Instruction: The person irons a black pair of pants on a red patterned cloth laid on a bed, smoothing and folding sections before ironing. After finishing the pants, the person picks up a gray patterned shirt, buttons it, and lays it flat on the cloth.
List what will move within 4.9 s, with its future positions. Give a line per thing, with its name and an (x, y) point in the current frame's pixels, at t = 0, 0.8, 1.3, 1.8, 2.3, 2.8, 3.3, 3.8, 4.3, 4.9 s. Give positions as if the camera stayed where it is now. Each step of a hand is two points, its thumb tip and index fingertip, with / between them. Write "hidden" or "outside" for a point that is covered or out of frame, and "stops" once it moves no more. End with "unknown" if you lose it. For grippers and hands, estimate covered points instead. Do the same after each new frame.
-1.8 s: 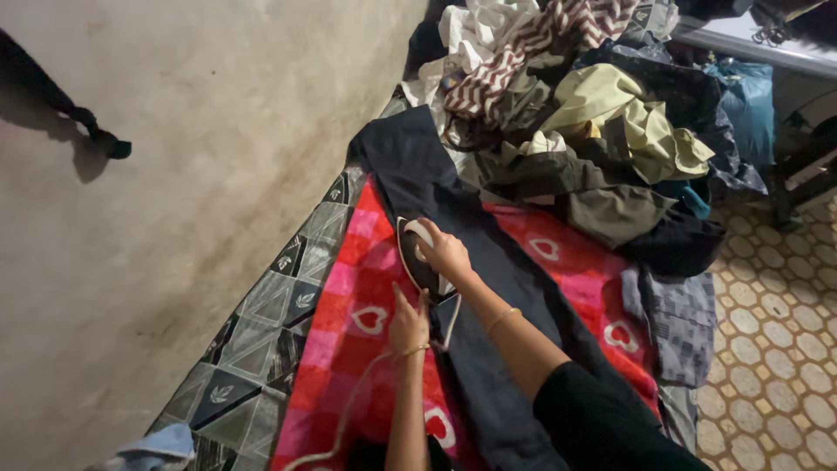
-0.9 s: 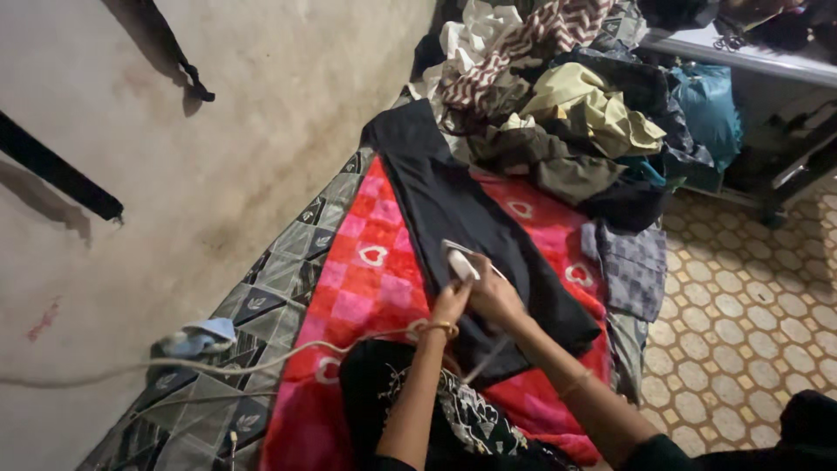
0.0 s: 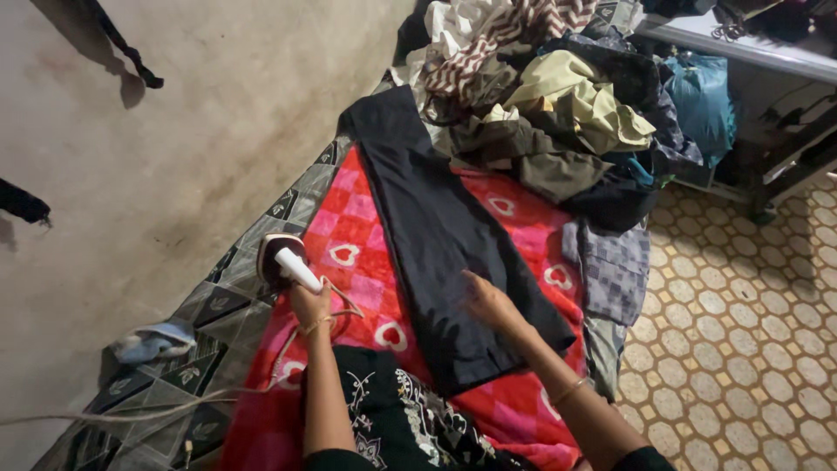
black pants: (447, 249) (448, 241) (449, 246) (452, 274) (450, 287) (440, 257) (437, 239) (443, 251) (433, 239) (444, 253)
red heart-patterned cloth: (405, 301) (405, 301) (405, 301) (405, 301) (405, 301) (405, 301) (433, 253) (431, 239) (423, 258) (423, 258)
left hand: (329, 274)/(312, 283) (404, 249)/(379, 253) (415, 239)/(380, 216) (445, 358)/(435, 310) (409, 283)/(388, 267) (388, 217)/(356, 207) (398, 206)/(376, 188) (419, 236)/(420, 225) (394, 210)/(382, 200) (392, 205)/(373, 192)
right hand: (461, 305)/(466, 271) (492, 218)/(504, 207) (475, 222)/(490, 222) (548, 326)/(559, 326) (495, 272)/(499, 270) (415, 185)/(423, 169) (395, 200)/(390, 190) (409, 215)/(391, 202) (416, 181)/(401, 170) (408, 163)/(403, 159)

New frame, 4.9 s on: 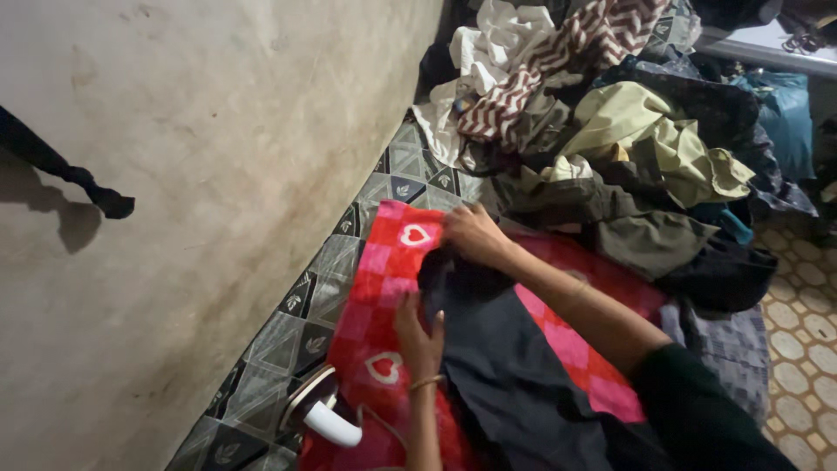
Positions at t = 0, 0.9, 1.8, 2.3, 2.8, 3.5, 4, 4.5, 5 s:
black pants: (510, 366) (488, 347) (487, 341) (483, 334) (499, 365) (529, 427) (582, 463) outside outside
left hand: (442, 310)/(417, 293) (441, 327)/(418, 316) (460, 341)/(433, 337) (465, 346)/(444, 367) (479, 371)/(456, 381) (475, 381)/(458, 392) (475, 380)/(449, 366) (525, 411)/(497, 381) (391, 352)/(369, 348)
right hand: (455, 245)/(448, 240) (412, 255)/(411, 248) (407, 238)/(415, 227) (454, 288)/(462, 256) (550, 361)/(572, 347) (560, 372)/(579, 373) (568, 378)/(583, 360) (533, 413)/(536, 381) (558, 415)/(566, 401)

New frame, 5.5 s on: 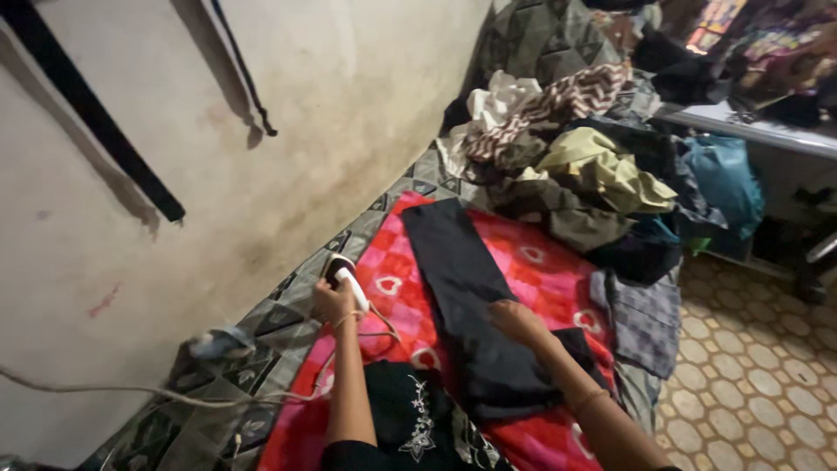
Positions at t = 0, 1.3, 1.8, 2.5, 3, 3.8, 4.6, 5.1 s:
electric iron with white handle: (341, 284) (522, 263) (544, 279) (549, 274) (547, 279) (531, 306) (479, 272) (487, 284)
left hand: (343, 271)/(324, 276) (510, 252)/(520, 248) (482, 322)/(480, 296) (493, 347)/(495, 323) (494, 344)/(500, 323) (481, 309)/(463, 299) (446, 321)/(431, 287) (445, 310)/(447, 284)
right hand: (486, 321)/(481, 307) (523, 247)/(532, 230) (544, 253)/(559, 241) (547, 248)/(561, 236) (541, 253)/(554, 240) (522, 286)/(537, 264) (481, 264)/(483, 245) (492, 274)/(493, 255)

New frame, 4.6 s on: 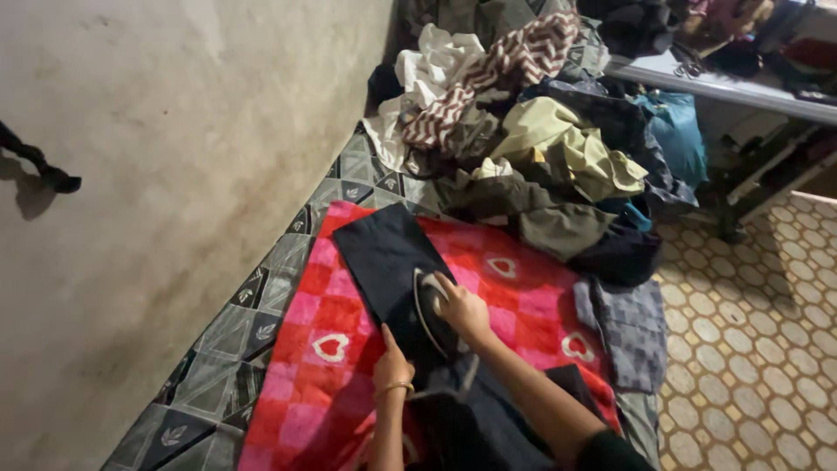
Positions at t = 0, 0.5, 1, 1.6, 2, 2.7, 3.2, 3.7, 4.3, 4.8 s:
electric iron with white handle: (439, 314) (453, 325) (460, 354) (427, 353) (384, 266) (401, 275) (418, 268) (445, 294) (438, 263) (500, 354)
left hand: (406, 365)/(381, 326) (403, 354)/(401, 320) (400, 341)/(371, 321) (383, 327)/(361, 316) (377, 328)/(354, 318) (377, 318)/(363, 308) (361, 319)/(337, 311) (362, 316)/(357, 306) (371, 314)/(364, 306) (413, 334)/(409, 325)
right hand: (440, 298)/(439, 273) (454, 306)/(452, 281) (456, 336)/(449, 309) (423, 334)/(417, 305) (380, 249)/(378, 226) (399, 254)/(395, 231) (420, 249)/(418, 227) (447, 281)/(445, 252) (440, 246)/(436, 223) (504, 342)/(493, 314)

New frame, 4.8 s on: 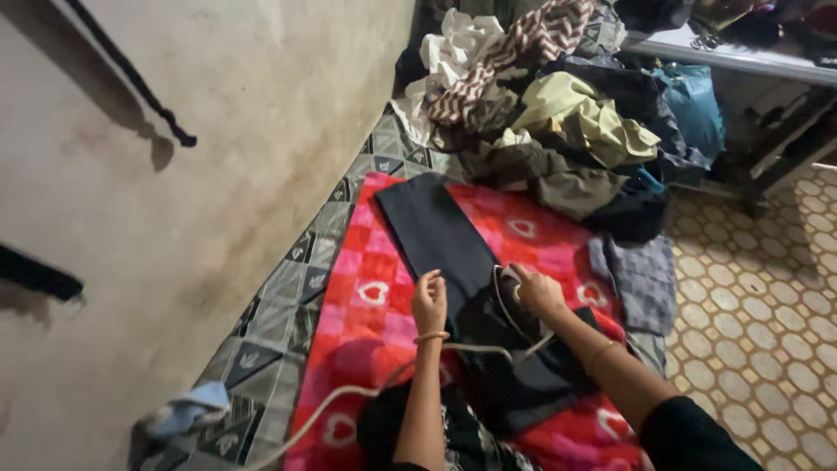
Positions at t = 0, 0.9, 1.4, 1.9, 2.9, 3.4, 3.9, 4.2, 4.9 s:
electric iron with white handle: (518, 305) (296, 304) (246, 347) (235, 350) stops
black pants: (477, 301) (477, 301) (477, 301) (477, 301) (459, 312) (477, 308) (493, 335) (487, 330) (445, 285)
left hand: (440, 279)/(436, 273) (336, 310)/(310, 314) (285, 334)/(243, 340) (259, 332)/(217, 341) (405, 261)/(392, 264) (486, 243)/(485, 234) (563, 447)/(557, 450) (432, 276)/(422, 277) (374, 198)/(368, 200)
right hand: (521, 289)/(511, 266) (413, 319)/(416, 283) (503, 292)/(503, 280) (551, 300)/(554, 293) (505, 294)/(511, 287) (543, 245)/(532, 265) (572, 218)/(561, 222) (496, 260)/(498, 262) (432, 188)/(440, 191)

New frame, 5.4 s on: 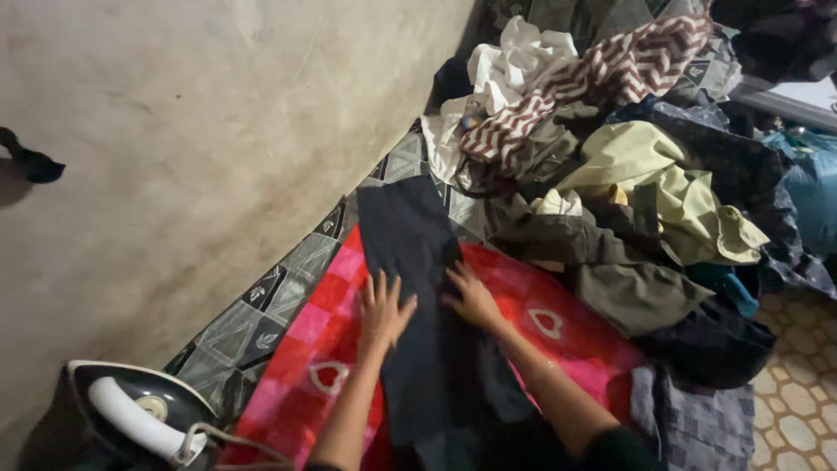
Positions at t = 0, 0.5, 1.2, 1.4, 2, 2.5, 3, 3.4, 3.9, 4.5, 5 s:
electric iron with white handle: (141, 415) (141, 415) (141, 415) (141, 415) (141, 415) (141, 415) (141, 415) (141, 415) (141, 415) (162, 443) (451, 455)
black pants: (432, 334) (432, 334) (492, 456) (488, 450) outside outside outside outside stops
left hand: (414, 300)/(395, 275) (428, 407)/(418, 382) outside outside outside outside outside outside outside (186, 408)/(159, 414) (475, 428)/(455, 417)
right hand: (442, 292)/(449, 262) (524, 399)/(517, 368) outside (509, 446)/(508, 430) (544, 424)/(543, 407) outside outside outside outside/(473, 453) outside/(475, 454) (487, 470)/(489, 445)

